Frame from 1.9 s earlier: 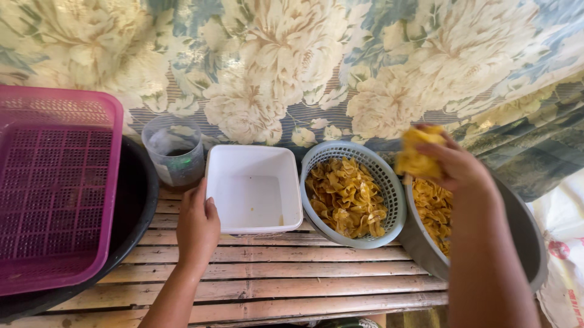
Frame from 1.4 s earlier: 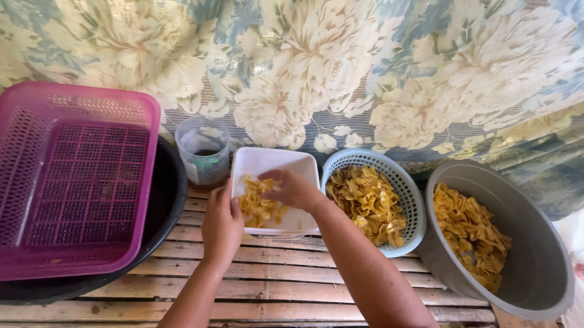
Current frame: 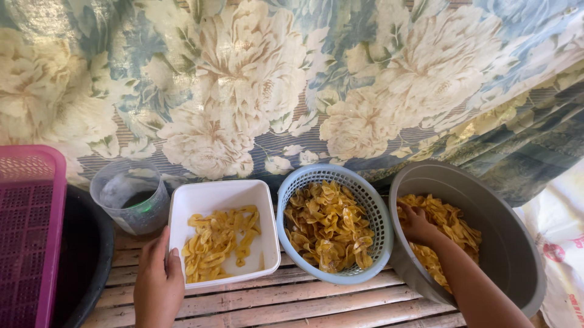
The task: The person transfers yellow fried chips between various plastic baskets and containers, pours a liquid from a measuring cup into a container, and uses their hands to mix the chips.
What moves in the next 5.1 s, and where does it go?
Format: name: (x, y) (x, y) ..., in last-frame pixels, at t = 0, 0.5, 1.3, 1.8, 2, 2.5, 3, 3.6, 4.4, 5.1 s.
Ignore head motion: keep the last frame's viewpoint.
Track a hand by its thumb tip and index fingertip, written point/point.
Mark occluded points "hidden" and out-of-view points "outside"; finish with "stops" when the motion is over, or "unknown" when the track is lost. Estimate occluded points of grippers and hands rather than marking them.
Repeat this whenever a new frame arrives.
clear plastic measuring cup: (132, 198) (132, 198) (132, 198) (132, 198) (132, 198) (132, 198) (132, 198) (132, 198) (132, 198) (137, 212)
handful of yellow fried chips: hidden (414, 227) (459, 207) (263, 197) (222, 239) (222, 239) (222, 239) (222, 239) hidden hidden
handful of yellow fried chips: hidden hidden hidden hidden hidden hidden hidden (441, 237) (226, 238) hidden
left hand: (175, 250)/(166, 227) (176, 251)/(168, 229) (176, 250)/(167, 227) (177, 252)/(169, 227) (179, 253)/(170, 228) (178, 252)/(170, 229) (179, 251)/(170, 229) (179, 250)/(172, 226) (183, 251)/(173, 231) (114, 185)/(110, 181)
right hand: (393, 230)/(400, 201) (397, 232)/(404, 214) (445, 203)/(445, 195) (254, 220)/(252, 190) (217, 258)/(211, 209) (410, 196)/(415, 184) (408, 254)/(405, 231) (431, 233)/(429, 222) (227, 236)/(227, 213) (131, 205)/(141, 193)

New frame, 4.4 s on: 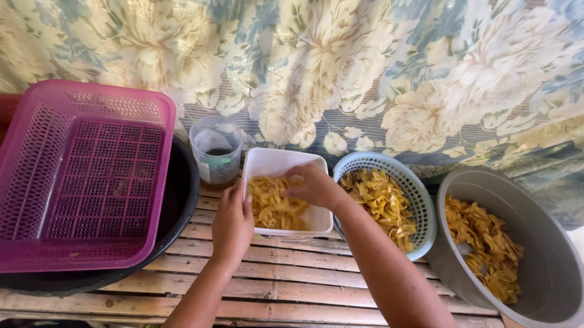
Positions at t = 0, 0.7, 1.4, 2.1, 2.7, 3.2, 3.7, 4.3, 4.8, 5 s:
clear plastic measuring cup: (217, 152) (215, 160) (215, 159) (224, 155) (227, 150) (228, 149) (215, 158) (228, 151) stops
green plastic measuring scoop: (219, 161) (219, 161) (217, 159) (230, 153) (288, 159) (305, 163) (223, 160) (242, 149) (309, 169) (309, 181)
left hand: (249, 197)/(242, 180) (201, 134)/(198, 130) (204, 130)/(208, 130) (209, 130)/(211, 130) (206, 126)/(210, 127) (206, 127)/(211, 128) (210, 128)/(212, 129) (207, 126)/(212, 126) stops
right hand: (284, 193)/(285, 175) (213, 153)/(219, 145) (234, 159)/(236, 150) (256, 151)/(253, 152) (328, 168)/(322, 166) (340, 177)/(337, 171) (241, 157)/(238, 156) (282, 150)/(277, 151) (346, 178)/(342, 176) (337, 195)/(332, 192)

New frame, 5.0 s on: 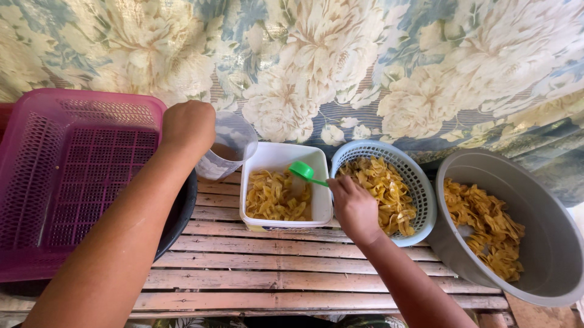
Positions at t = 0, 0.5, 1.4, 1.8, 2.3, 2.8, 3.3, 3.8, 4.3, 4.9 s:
clear plastic measuring cup: (224, 147) (220, 153) (218, 152) (217, 150) (212, 152) stops
green plastic measuring scoop: (307, 173) (230, 147) (280, 138) (295, 167) (213, 157) stops
left hand: (200, 125)/(204, 125) (204, 127)/(207, 127) (196, 126)/(198, 125) (193, 130)/(194, 128) (188, 124)/(191, 125) (198, 123)/(192, 110) (243, 182)/(243, 184) (247, 189)/(251, 181) (247, 194)/(250, 182) (241, 190)/(240, 176)
right hand: (336, 186)/(331, 183) (257, 138)/(253, 138) (330, 142)/(323, 142) (329, 180)/(322, 173) (247, 142)/(248, 120) (317, 213)/(325, 194) (324, 195)/(339, 170) (335, 208)/(339, 174) (336, 211)/(339, 174) (336, 203)/(339, 167)

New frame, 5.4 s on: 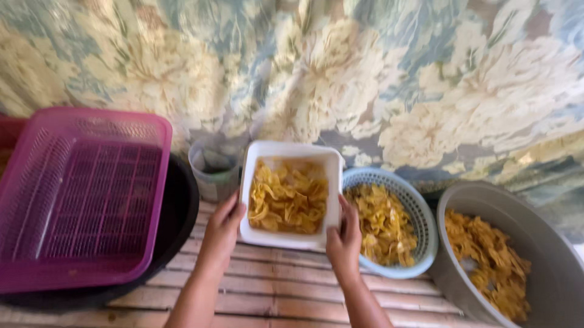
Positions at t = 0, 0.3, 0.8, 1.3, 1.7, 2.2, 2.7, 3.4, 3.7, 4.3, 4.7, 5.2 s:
white square plastic tub: (290, 195) (285, 205) (286, 200) (283, 207) (288, 190) (290, 193) (290, 191) (289, 192) (283, 193) (288, 194) stops
right hand: (334, 222)/(338, 190) (333, 230)/(335, 200) (333, 227)/(334, 199) (331, 230)/(333, 204) (333, 214)/(337, 186) (334, 218)/(339, 189) (333, 215)/(336, 186) (334, 216)/(337, 187) (330, 216)/(333, 189) (334, 214)/(336, 187) (332, 225)/(335, 198) (332, 223)/(334, 197)

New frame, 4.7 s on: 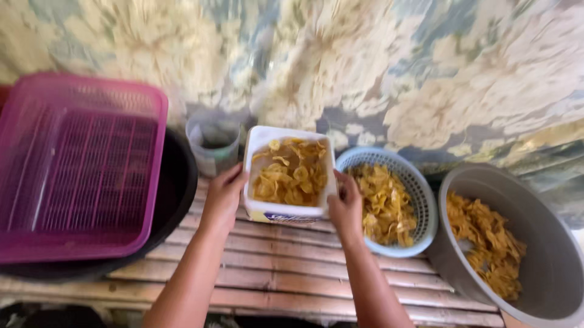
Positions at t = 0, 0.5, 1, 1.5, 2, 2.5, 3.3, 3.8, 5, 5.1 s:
white square plastic tub: (288, 174) (289, 174) (292, 171) (292, 176) (292, 176) (293, 171) (296, 161) stops
left hand: (249, 172)/(254, 165) (247, 172)/(250, 163) (249, 169)/(251, 162) (250, 175)/(255, 171) (249, 177)/(251, 167) (249, 173)/(250, 163) (249, 166)/(250, 153) (251, 165)/(249, 150) (248, 166)/(247, 152) (248, 166)/(249, 155)
right hand: (336, 203)/(340, 177) (336, 201)/(339, 175) (337, 203)/(342, 175) (338, 207)/(341, 180) (338, 205)/(342, 178) (337, 200)/(342, 174) (339, 189)/(348, 161) (341, 187)/(347, 158) (338, 188)/(346, 159) (337, 195)/(343, 168)

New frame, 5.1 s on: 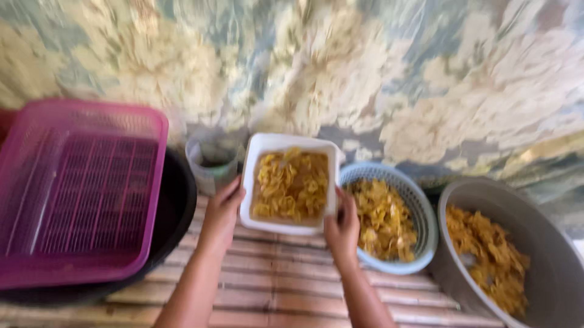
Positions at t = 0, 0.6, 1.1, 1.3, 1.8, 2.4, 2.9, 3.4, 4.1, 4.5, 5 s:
white square plastic tub: (289, 183) (291, 185) (288, 186) (285, 195) (290, 192) (288, 191) (285, 198) (285, 197) (284, 196) (288, 190) (286, 188)

